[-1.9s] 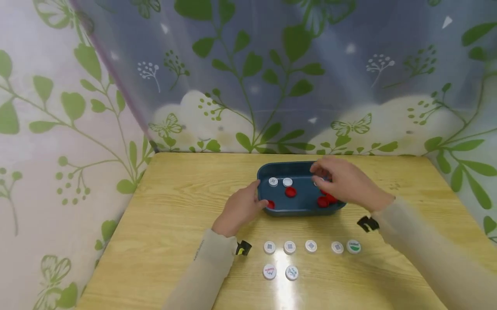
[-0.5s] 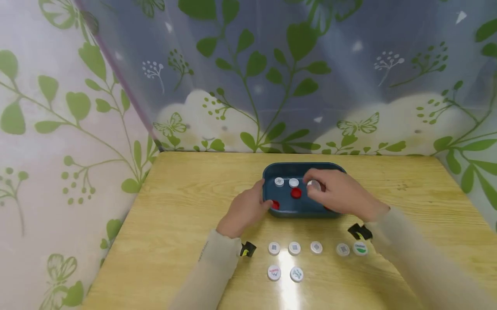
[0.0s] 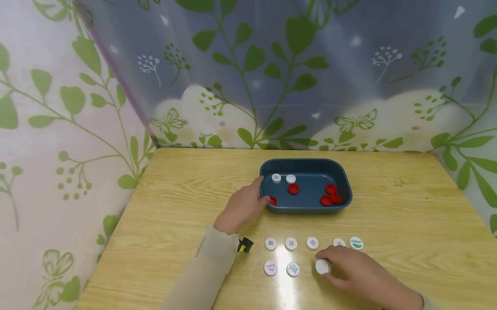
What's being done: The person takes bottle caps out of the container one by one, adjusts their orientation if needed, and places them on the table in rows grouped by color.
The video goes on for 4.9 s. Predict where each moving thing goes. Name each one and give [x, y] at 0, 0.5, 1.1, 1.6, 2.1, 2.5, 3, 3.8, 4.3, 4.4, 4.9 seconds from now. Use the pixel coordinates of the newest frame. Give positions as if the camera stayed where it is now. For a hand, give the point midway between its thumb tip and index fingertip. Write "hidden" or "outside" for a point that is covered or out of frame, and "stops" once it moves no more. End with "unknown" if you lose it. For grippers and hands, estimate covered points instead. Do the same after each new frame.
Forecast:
white bottle cap with green lettering: [290, 178] [290, 178] [290, 178] [290, 178] [290, 178] [290, 178] [294, 183] [323, 225] [346, 276] [346, 279] [345, 270]
right hand: [315, 263] [311, 268] [312, 268] [310, 267] [302, 179] [287, 180] [288, 185] [312, 228] [330, 273] [331, 276] [332, 266]

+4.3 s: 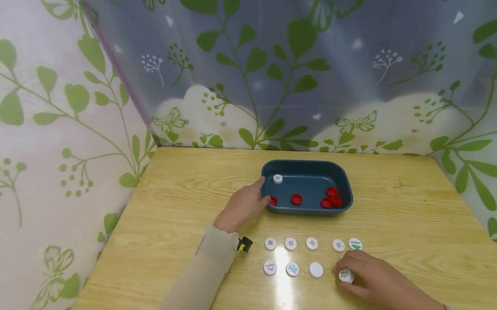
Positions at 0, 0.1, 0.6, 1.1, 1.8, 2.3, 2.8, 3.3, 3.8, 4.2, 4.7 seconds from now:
white bottle cap with QR code: [277, 179] [277, 179] [277, 179] [277, 179] [277, 179] [277, 179] [277, 179] [281, 186] [333, 231] [370, 271] [360, 268]
right hand: [330, 272] [331, 276] [332, 266] [330, 270] [331, 268] [316, 223] [282, 178] [278, 187] [323, 231] [357, 269] [346, 265]

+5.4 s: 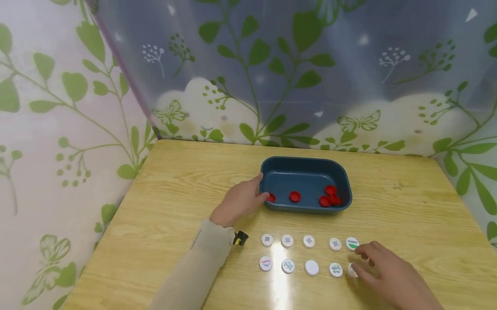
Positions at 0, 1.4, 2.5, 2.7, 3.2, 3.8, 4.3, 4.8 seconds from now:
red bottle cap: [294, 196] [294, 177] [263, 289] stops
red bottle cap: [272, 198] [272, 198] [272, 198] [272, 198] [272, 198] [272, 198] [269, 202] [278, 182]
right hand: [345, 254] [287, 185] [260, 285] [263, 285] [264, 284] [284, 184] [270, 201] [275, 186]

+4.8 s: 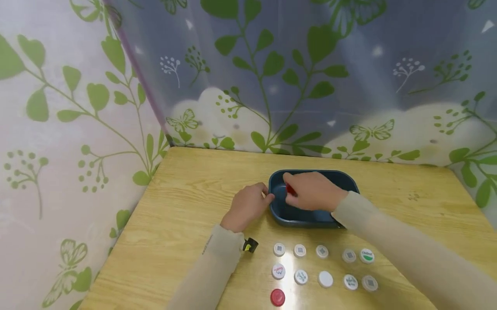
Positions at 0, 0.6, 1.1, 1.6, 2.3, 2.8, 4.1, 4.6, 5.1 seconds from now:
red bottle cap: [290, 189] [290, 257] outside outside outside [299, 307] [305, 304] stops
red bottle cap: [344, 201] [344, 201] [344, 201] [344, 201] [344, 201] [344, 201] [344, 201] [343, 205] [342, 223]
right hand: [287, 193] [297, 289] outside unknown

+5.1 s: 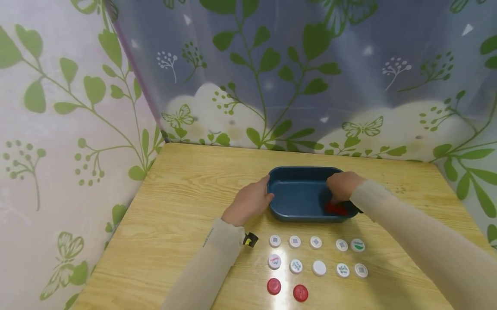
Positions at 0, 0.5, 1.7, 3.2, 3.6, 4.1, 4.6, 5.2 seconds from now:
red bottle cap: [335, 215] [334, 237] [324, 295] stops
red bottle cap: [331, 208] [331, 208] [331, 208] [331, 208] [331, 208] [322, 199] [313, 190] [351, 288]
right hand: [329, 196] [322, 235] [314, 293] [329, 247] [319, 192] [322, 205] [308, 198] [340, 287]

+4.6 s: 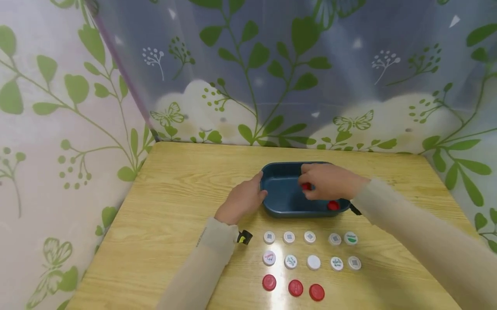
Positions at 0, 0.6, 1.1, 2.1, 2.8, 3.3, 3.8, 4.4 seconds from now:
red bottle cap: [306, 186] [345, 282] [344, 294] stops
right hand: [301, 194] [333, 281] [335, 291] [333, 288] [330, 183] unknown

